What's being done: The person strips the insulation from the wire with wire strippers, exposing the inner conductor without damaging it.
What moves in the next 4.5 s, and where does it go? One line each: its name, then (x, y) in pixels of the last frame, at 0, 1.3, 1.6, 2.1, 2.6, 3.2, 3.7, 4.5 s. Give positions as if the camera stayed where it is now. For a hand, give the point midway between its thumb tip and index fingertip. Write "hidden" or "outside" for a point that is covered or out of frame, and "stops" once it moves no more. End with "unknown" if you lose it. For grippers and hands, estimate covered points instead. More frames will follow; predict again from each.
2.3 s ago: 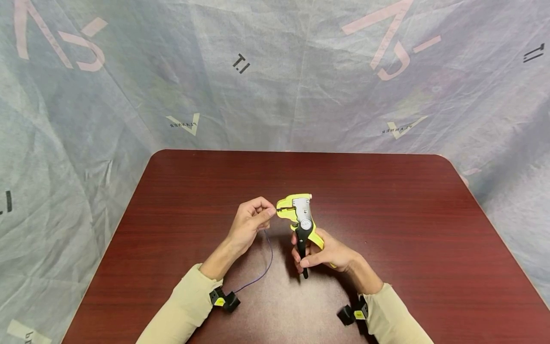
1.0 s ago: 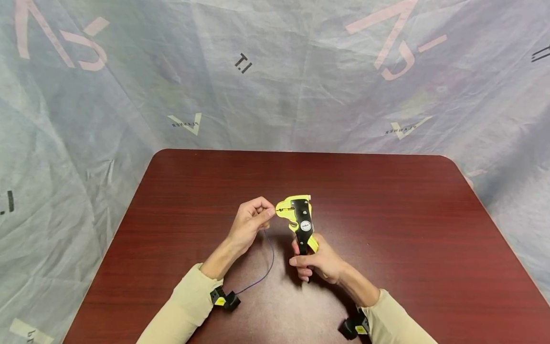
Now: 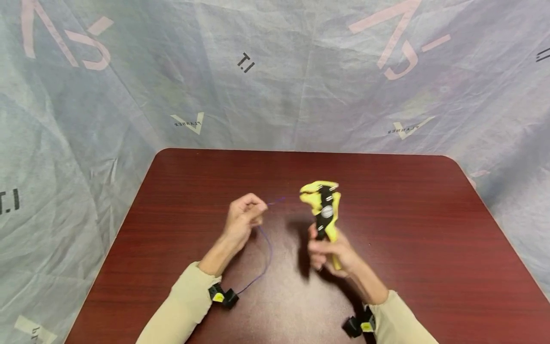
yellow and black wire strippers: hidden (319, 222) (315, 224) (313, 225) (308, 228) stops

